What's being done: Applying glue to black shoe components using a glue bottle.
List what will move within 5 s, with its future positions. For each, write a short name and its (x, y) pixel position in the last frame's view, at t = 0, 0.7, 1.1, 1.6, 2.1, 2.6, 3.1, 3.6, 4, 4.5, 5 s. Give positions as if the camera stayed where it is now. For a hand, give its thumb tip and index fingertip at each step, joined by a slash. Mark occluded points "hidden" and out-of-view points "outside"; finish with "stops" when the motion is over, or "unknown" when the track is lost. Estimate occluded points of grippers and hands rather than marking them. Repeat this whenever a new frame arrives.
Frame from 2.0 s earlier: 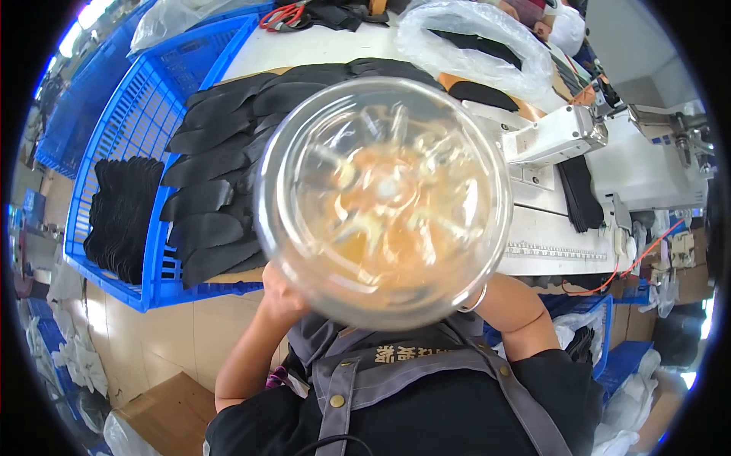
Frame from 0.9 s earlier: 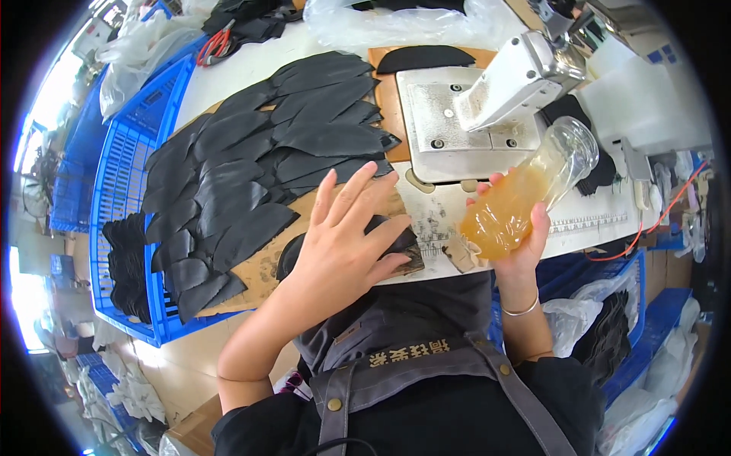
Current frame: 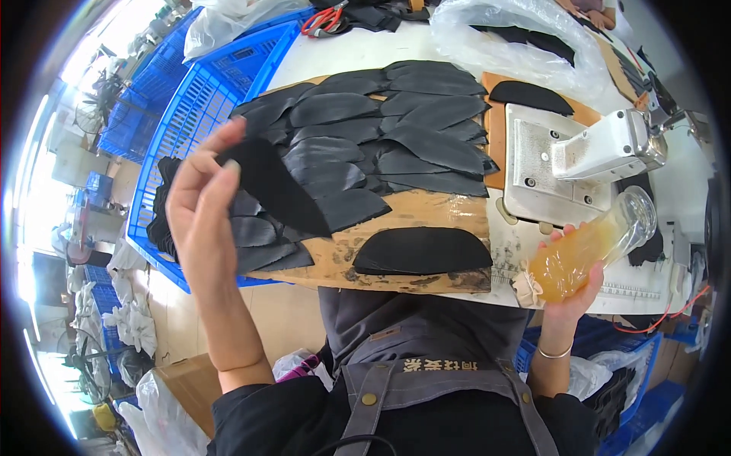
clear plastic bottle of amber glue: (586, 247) (587, 248) (588, 248) (588, 247) (596, 252) (438, 203) (547, 206) (469, 207) (570, 242) (589, 255) (584, 254)
black curved shoe piece: (278, 186) (346, 106) (349, 105) (352, 106) (336, 106) stops
black curved shoe piece: (423, 250) (423, 250) (423, 250) (423, 250) (423, 250) (423, 250) (423, 250) (423, 250) (423, 250) (462, 249) (448, 245)
left hand: (242, 170)/(233, 175) (358, 130)/(348, 127) (346, 128)/(347, 114) (349, 129)/(341, 119) (353, 272)/(355, 254) (355, 282)/(359, 264) (357, 277)/(361, 264) (354, 275)/(357, 265) (353, 274)/(353, 266) (452, 282)/(456, 247) (454, 267)/(451, 232)

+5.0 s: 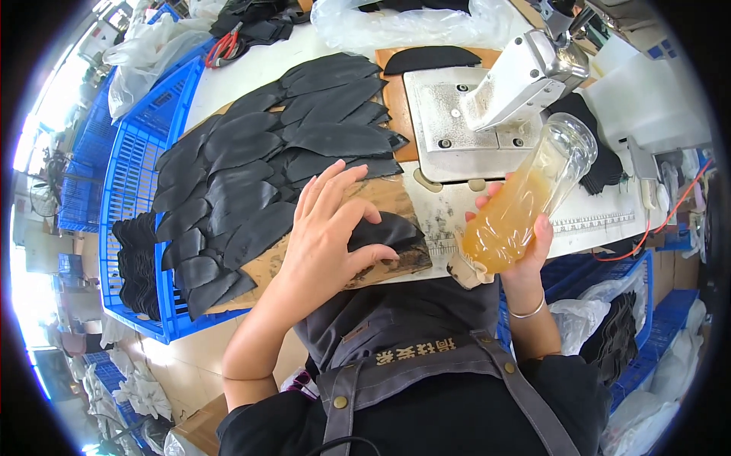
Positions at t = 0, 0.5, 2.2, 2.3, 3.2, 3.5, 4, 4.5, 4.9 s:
clear plastic bottle of amber glue: (525, 199) (497, 212) (515, 212) (521, 209) (332, 196) (361, 180) (511, 144) (345, 245) (569, 183)
black curved shoe piece: (380, 231) (382, 230) (242, 171) stops
left hand: (385, 252)/(368, 219) (384, 241)/(369, 223) (238, 198)/(227, 192) (228, 210)/(219, 205) (303, 290)/(294, 276) (305, 287)/(299, 273) (306, 283)/(301, 272) (308, 288)/(301, 277) (311, 277)/(286, 276)
right hand: (546, 215)/(506, 173) (528, 246)/(461, 186) (547, 230)/(495, 181) (551, 231)/(500, 178) (302, 289)/(272, 240) (324, 278)/(304, 220) (447, 204)/(476, 124) (323, 294)/(302, 208) (558, 203)/(559, 149)

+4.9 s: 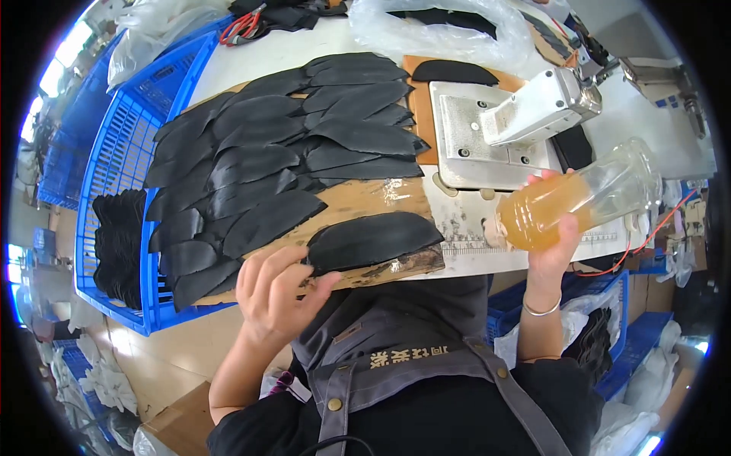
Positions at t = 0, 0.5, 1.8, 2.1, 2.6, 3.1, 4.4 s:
clear plastic bottle of amber glue: (574, 199) (537, 205) (487, 203) (500, 207) (423, 184) (391, 184) (566, 203)
black curved shoe piece: (375, 241) (408, 232) (281, 185) (255, 193) stops
left hand: (329, 270)/(307, 268) (409, 245)/(418, 205) (290, 207)/(280, 207) (314, 236)/(299, 222) (323, 276)/(310, 268) (312, 286)/(309, 269) (325, 283)/(303, 275)
right hand: (566, 216)/(567, 170) (548, 225)/(518, 181) (519, 224)/(467, 183) (533, 230)/(483, 181) (360, 279)/(363, 144) (329, 267)/(286, 209) (567, 219)/(556, 173)

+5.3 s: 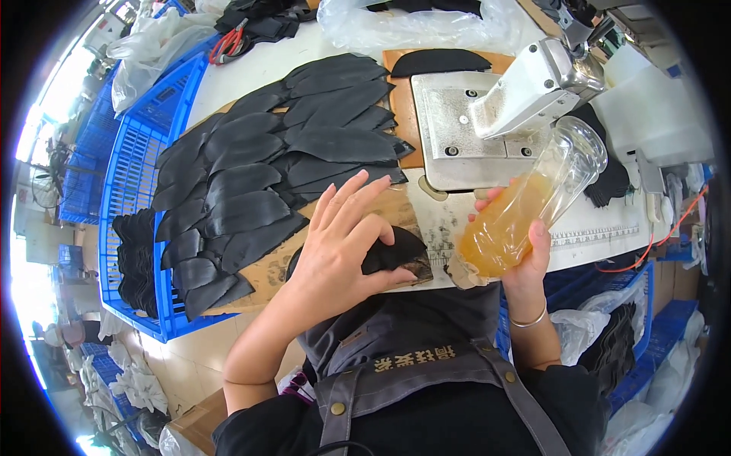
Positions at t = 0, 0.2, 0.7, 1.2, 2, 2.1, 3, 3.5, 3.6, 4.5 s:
clear plastic bottle of amber glue: (531, 202) (531, 201) (529, 204) (526, 204) (530, 204) (530, 204) (534, 211) (313, 213) (291, 198) (509, 161)
black curved shoe piece: (391, 250) (379, 245) (220, 265) (201, 59) (347, 59) (351, 59) (328, 67) stops
left hand: (398, 271)/(382, 241) (394, 255)/(371, 227) (189, 271)/(192, 249) (203, 51)/(209, 58) (353, 50)/(345, 51) (353, 53)/(345, 53) (299, 272)/(293, 251) (305, 290)/(295, 281) stops

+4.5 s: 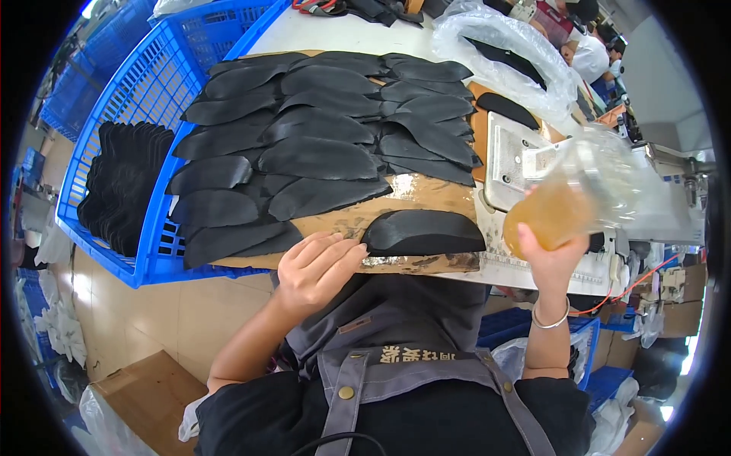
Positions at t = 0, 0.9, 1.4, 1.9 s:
clear plastic bottle of amber glue: (571, 196) (578, 236) (551, 235) (549, 234)
black curved shoe piece: (424, 231) (424, 231) (445, 238) (439, 234)
left hand: (352, 261)/(358, 248) (360, 260)/(349, 251) (459, 260)/(475, 221) (448, 236)/(447, 223)
right hand: (517, 227)/(550, 181) (577, 242)/(576, 213) (566, 244)/(546, 214) (565, 243)/(543, 212)

